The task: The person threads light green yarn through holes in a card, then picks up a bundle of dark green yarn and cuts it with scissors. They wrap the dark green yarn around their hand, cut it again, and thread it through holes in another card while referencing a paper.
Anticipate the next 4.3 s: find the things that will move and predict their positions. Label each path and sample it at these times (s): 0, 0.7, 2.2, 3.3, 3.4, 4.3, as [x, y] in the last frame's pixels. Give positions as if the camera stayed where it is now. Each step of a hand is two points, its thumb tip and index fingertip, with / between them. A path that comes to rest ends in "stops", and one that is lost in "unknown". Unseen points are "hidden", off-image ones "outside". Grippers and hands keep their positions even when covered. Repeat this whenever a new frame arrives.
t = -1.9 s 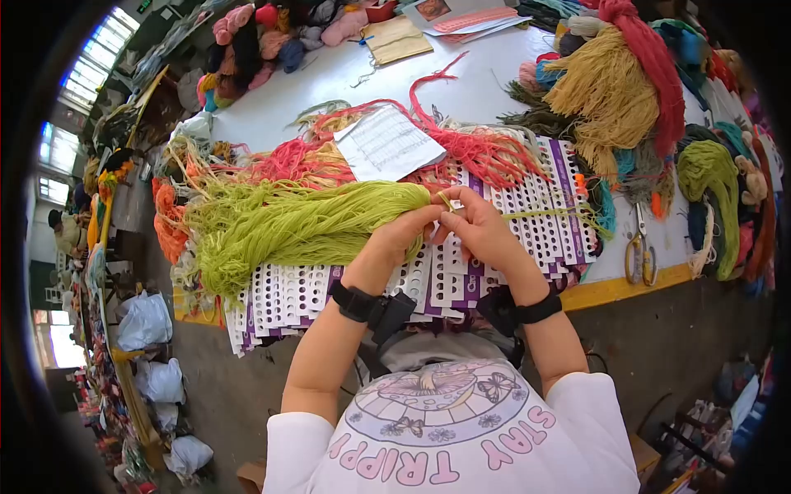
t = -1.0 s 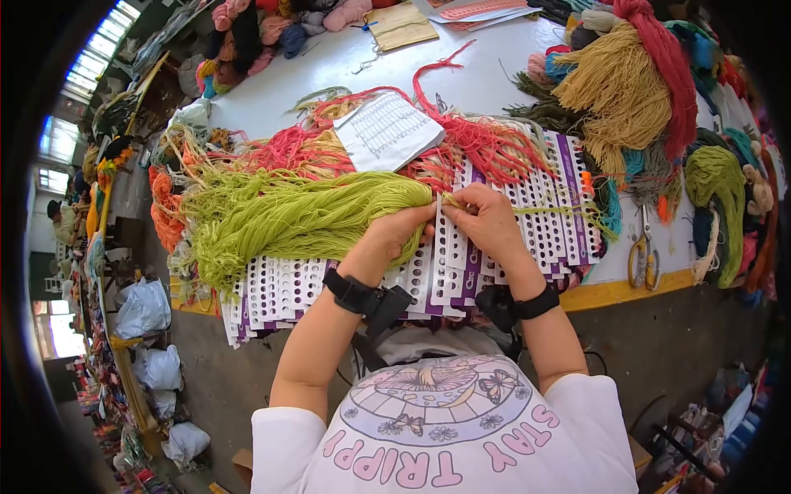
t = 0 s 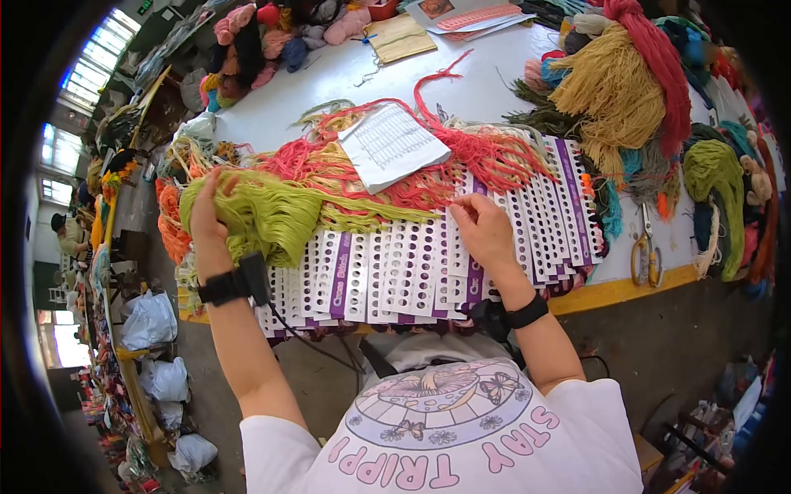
light green yarn bundle: [253, 216] [301, 228] [301, 233] [244, 223] [246, 220] [327, 220]
light green yarn strand: hidden hidden hidden [560, 214] [577, 199] [544, 219]
left hand: [213, 167]/[223, 166] [405, 198]/[427, 192] [399, 191]/[420, 192] [165, 201]/[169, 184] [160, 206]/[166, 193] [450, 210]/[452, 217]
right hand: [457, 206]/[459, 208] [421, 209]/[416, 209] [418, 212]/[416, 211] [715, 235]/[709, 240] [714, 227]/[710, 235] [463, 210]/[463, 205]

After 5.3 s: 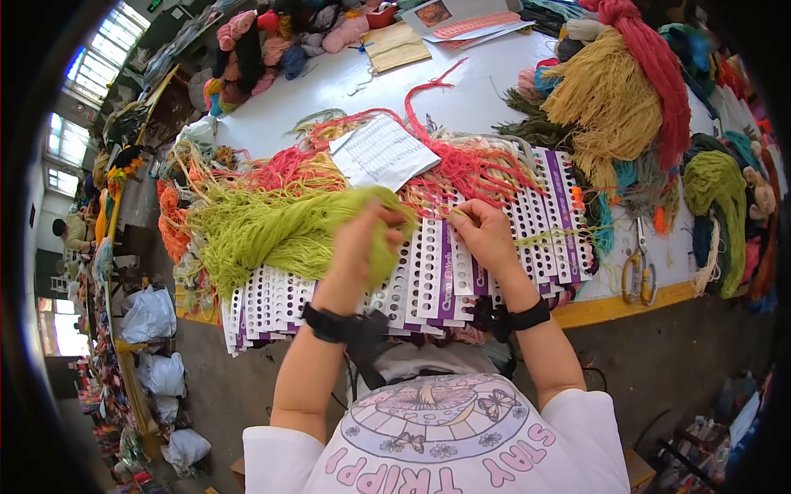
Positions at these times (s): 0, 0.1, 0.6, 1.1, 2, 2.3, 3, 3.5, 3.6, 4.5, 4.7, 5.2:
light green yarn bundle: [299, 231] [286, 222] [314, 227] [290, 232] [316, 228] [325, 226] [295, 231] [293, 240] [294, 239] [291, 224] [245, 219] [219, 215]
light green yarn strand: hidden hidden hidden hidden hidden hidden hidden hidden hidden [462, 221] [583, 214] [709, 273]
left hand: [376, 198]/[385, 211] [320, 181]/[330, 190] [423, 226]/[426, 228] [319, 181]/[326, 196] [423, 211]/[426, 216] [436, 220]/[439, 229] [380, 200]/[408, 198] [396, 212]/[419, 209] [393, 209]/[418, 206] [291, 183]/[306, 172] [159, 205]/[170, 178] [170, 180]/[174, 183]
right hand: [451, 218]/[453, 218] [452, 215]/[453, 215] [452, 218]/[456, 215] [453, 217]/[456, 217] [447, 223]/[450, 215] [451, 213]/[457, 221] [427, 226]/[423, 222] [416, 228]/[410, 224] [416, 225]/[410, 222] [542, 211]/[539, 206] [721, 302]/[713, 305] [706, 223]/[704, 212]

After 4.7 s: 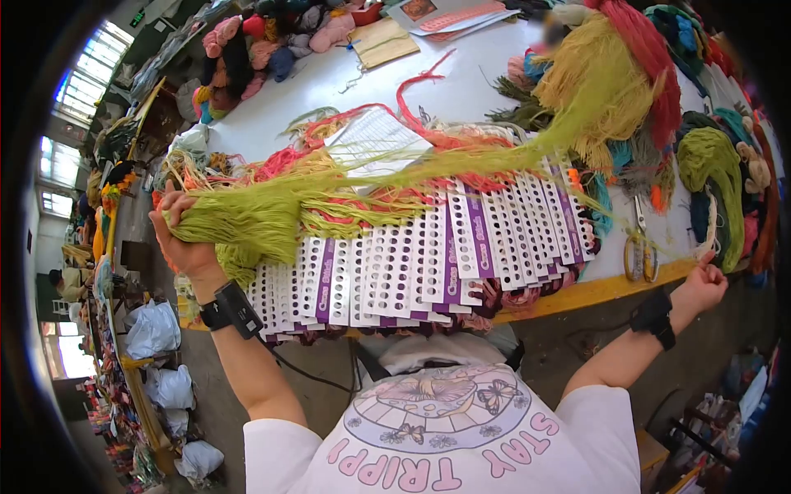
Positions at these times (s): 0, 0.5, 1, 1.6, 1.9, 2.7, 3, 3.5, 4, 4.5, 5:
light green yarn bundle: [245, 220] [219, 216] [333, 213] [333, 217] [328, 218] [331, 212] [316, 202] [305, 222] [300, 234] stops
light green yarn strand: [581, 195] [710, 246] [558, 206] [552, 206] [546, 205] [545, 208] [428, 194] hidden hidden hidden hidden
left hand: [157, 212]/[167, 184] [168, 184]/[172, 186] [463, 195]/[465, 203] [459, 202]/[453, 215] [444, 195]/[447, 198] [442, 185]/[452, 191] [330, 157]/[333, 158] [378, 171]/[417, 172] [400, 192]/[433, 190] [410, 198]/[432, 193] [414, 200]/[434, 193]
right hand: [723, 275]/[715, 278] [703, 197]/[700, 186] [470, 196]/[458, 193] [469, 178]/[470, 179] [468, 193]/[469, 192] [465, 191]/[469, 196] [467, 188]/[470, 186] [423, 211]/[419, 204] [426, 209]/[422, 214] [446, 203]/[433, 209] [434, 217]/[429, 214]

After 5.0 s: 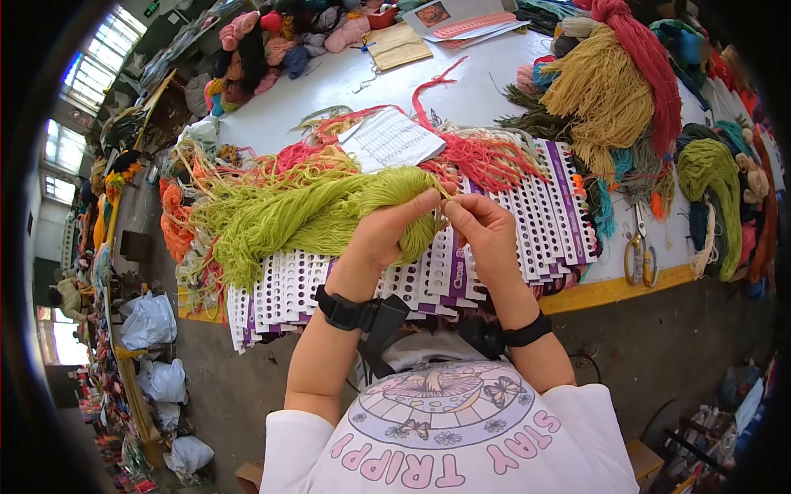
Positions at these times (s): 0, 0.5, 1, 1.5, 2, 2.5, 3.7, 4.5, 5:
light green yarn bundle: [321, 214] [267, 193] [229, 224] [399, 189] [384, 195] [380, 193] [313, 184] [359, 195] [363, 194]
light green yarn strand: hidden [583, 208] [691, 291] [586, 205] [574, 210] [572, 209] [438, 179] hidden hidden
left hand: [431, 190]/[449, 186] [176, 182]/[185, 161] [115, 211]/[121, 215] [516, 188]/[517, 201] [499, 196]/[494, 200] [493, 188]/[493, 192] [332, 137]/[351, 140] [461, 171]/[476, 172] [463, 173]/[476, 171]
right hand: [449, 207]/[444, 205] [695, 270]/[695, 272] [751, 301]/[747, 300] [531, 188]/[514, 186] [513, 192]/[510, 194] [506, 193]/[507, 188] [502, 194]/[500, 191] [485, 188]/[474, 191] [474, 190]/[473, 191]

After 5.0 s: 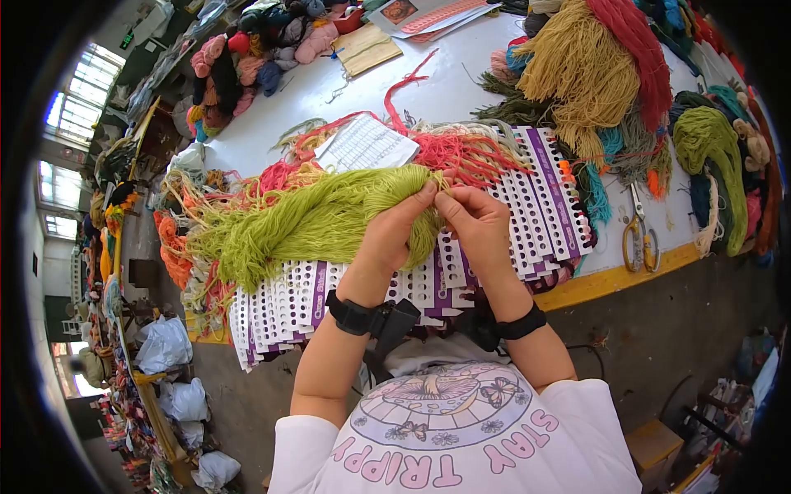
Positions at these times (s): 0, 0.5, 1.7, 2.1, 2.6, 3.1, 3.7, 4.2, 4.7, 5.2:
light green yarn bundle: [328, 219] [256, 206] [354, 196] [370, 197] [366, 197] [368, 195] [347, 187] [344, 201] stops
light green yarn strand: hidden [574, 210] [585, 212] [579, 213] [573, 213] [574, 213] [472, 194] hidden hidden hidden
left hand: [426, 183]/[443, 177] [184, 181]/[190, 174] [441, 158]/[448, 163] [490, 194]/[491, 196] [483, 190]/[483, 192] [482, 189]/[483, 193] [383, 154]/[384, 157] [425, 165]/[458, 170] [426, 169]/[457, 175] [443, 184]/[453, 182]
right hand: [440, 200]/[440, 201] [697, 253]/[693, 253] [528, 170]/[499, 181] [494, 194]/[494, 186] [502, 191]/[503, 191] [497, 199]/[498, 194] [505, 186]/[506, 190] [456, 202]/[452, 198] [454, 198]/[448, 194] [456, 201]/[455, 197]

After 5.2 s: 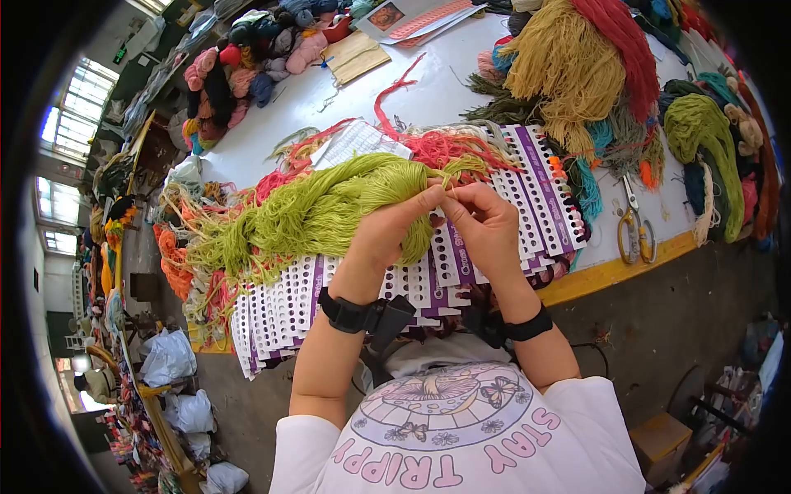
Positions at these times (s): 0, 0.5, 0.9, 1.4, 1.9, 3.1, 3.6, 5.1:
light green yarn bundle: [336, 210] [338, 208] [318, 188] [300, 207] [357, 197] [359, 201] [359, 199] [315, 208]
light green yarn strand: hidden hidden [488, 191] [654, 239] [573, 208] [570, 210] [568, 209] [433, 195]
left hand: [431, 186]/[441, 183] [435, 182]/[440, 179] [278, 157]/[286, 143] [334, 151]/[338, 156] [481, 187]/[484, 194] [481, 189]/[481, 198] [470, 177]/[479, 178] [274, 184]/[287, 183]
right hand: [444, 202]/[444, 198] [444, 203]/[444, 200] [581, 194]/[581, 192] [608, 196]/[607, 179] [498, 189]/[498, 182] [498, 196]/[501, 191] [501, 188]/[508, 200] [478, 215]/[499, 187]

